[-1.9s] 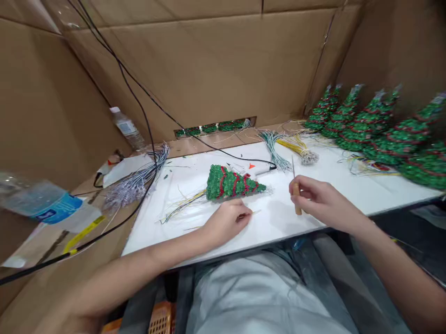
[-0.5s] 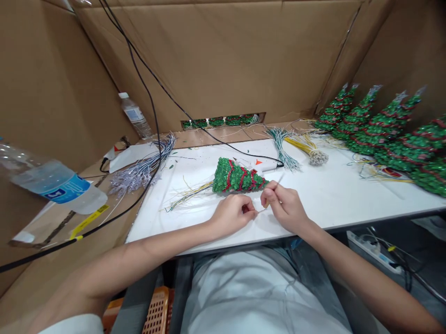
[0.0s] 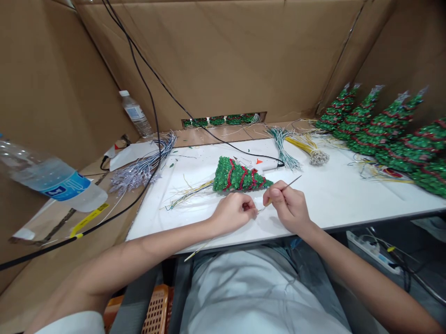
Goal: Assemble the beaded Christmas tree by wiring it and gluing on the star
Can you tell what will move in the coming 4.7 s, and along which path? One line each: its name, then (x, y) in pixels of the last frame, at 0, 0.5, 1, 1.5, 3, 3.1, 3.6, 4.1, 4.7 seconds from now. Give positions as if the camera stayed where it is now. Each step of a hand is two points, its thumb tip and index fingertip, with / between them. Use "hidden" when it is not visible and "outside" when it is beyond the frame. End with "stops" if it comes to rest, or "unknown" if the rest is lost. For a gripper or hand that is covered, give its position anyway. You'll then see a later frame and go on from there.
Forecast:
right hand: (272, 192)/(268, 202) (268, 188)/(267, 201) (267, 194)/(265, 205) (267, 195)/(264, 206) (265, 191)/(265, 203) (267, 190)/(265, 202) (274, 194)/(269, 204) (263, 194)/(264, 205) (272, 193)/(267, 204)

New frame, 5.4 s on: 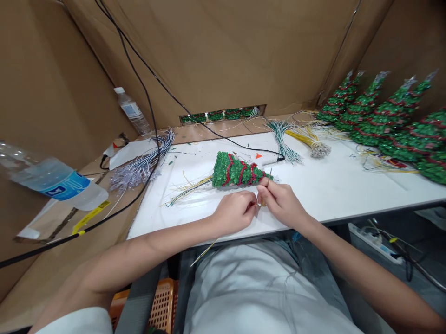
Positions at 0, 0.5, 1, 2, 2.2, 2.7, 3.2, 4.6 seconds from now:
wooden-handled awl: (266, 188) (280, 184) (294, 178) (324, 164) (324, 164) (324, 164) (324, 164) hidden
single yellow and white wire lead: (233, 223) (234, 222) (236, 213) (234, 211) (234, 206) (255, 120) (272, 102) (272, 110)
left hand: (253, 208)/(255, 212) (256, 207)/(257, 211) (262, 201)/(254, 208) (266, 198)/(257, 204) (266, 192)/(254, 198) (213, 136)/(212, 145) (219, 167)/(211, 173) (218, 184)/(211, 183)
right hand: (259, 189)/(262, 200) (274, 180)/(273, 195) (307, 170)/(308, 167) (273, 204)/(268, 202) (272, 196)/(267, 198) (291, 123)/(288, 132) (296, 116)/(292, 125) (288, 121)/(289, 128)

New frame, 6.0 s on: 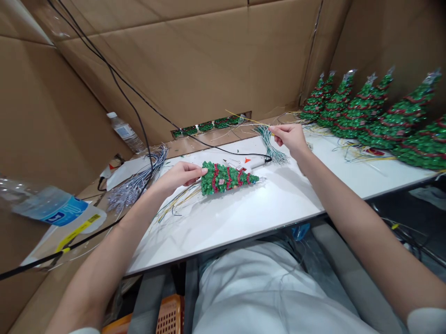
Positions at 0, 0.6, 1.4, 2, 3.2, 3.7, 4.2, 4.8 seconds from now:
single yellow and white wire lead: (251, 121) (251, 124) (251, 128) stops
left hand: (210, 171)/(194, 181) (209, 167)/(201, 176) (207, 168)/(211, 158) (207, 165)/(207, 156) (218, 179)/(217, 182) (219, 178)/(220, 178) (222, 181)/(222, 184) (196, 162)/(196, 160)

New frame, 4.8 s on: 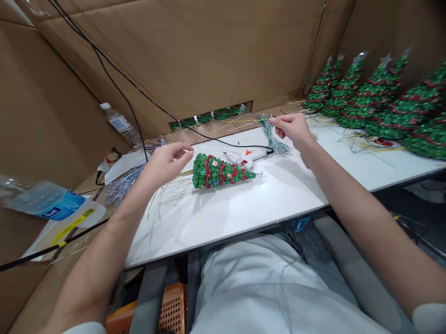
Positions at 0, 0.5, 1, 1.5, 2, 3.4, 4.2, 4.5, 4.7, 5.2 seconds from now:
green beaded Christmas tree with red garland and wire leads: (217, 172) (217, 172) (218, 171) (218, 173) (219, 173) (223, 184) stops
single yellow and white wire lead: (252, 121) (253, 121) (267, 115) (275, 124) hidden hidden hidden hidden hidden hidden
left hand: (193, 155)/(194, 153) (204, 166)/(188, 177) (201, 155)/(202, 171) (197, 160)/(202, 173) (191, 193)/(206, 170) (185, 191)/(199, 185) (182, 193)/(202, 181) (182, 193)/(201, 181) (183, 194)/(201, 183) (184, 196)/(203, 182)
right hand: (267, 121)/(270, 125) (268, 121)/(272, 126) (283, 116)/(284, 118) (288, 134)/(292, 134) (290, 140)/(294, 143) (288, 142)/(295, 147) stops

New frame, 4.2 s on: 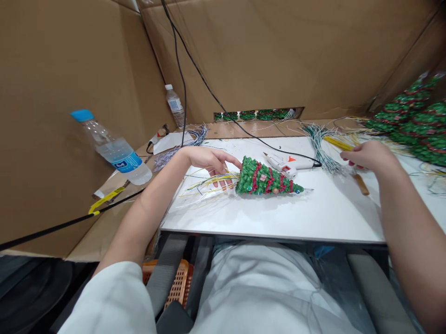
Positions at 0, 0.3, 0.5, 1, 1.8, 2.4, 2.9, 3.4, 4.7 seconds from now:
left hand: (226, 177)/(243, 171) (226, 176)/(242, 171) (228, 178)/(242, 172) (228, 180)/(244, 173) (228, 181)/(241, 173) (225, 189)/(240, 176) (225, 189)/(237, 175) (227, 188)/(235, 172) (228, 187)/(234, 172)

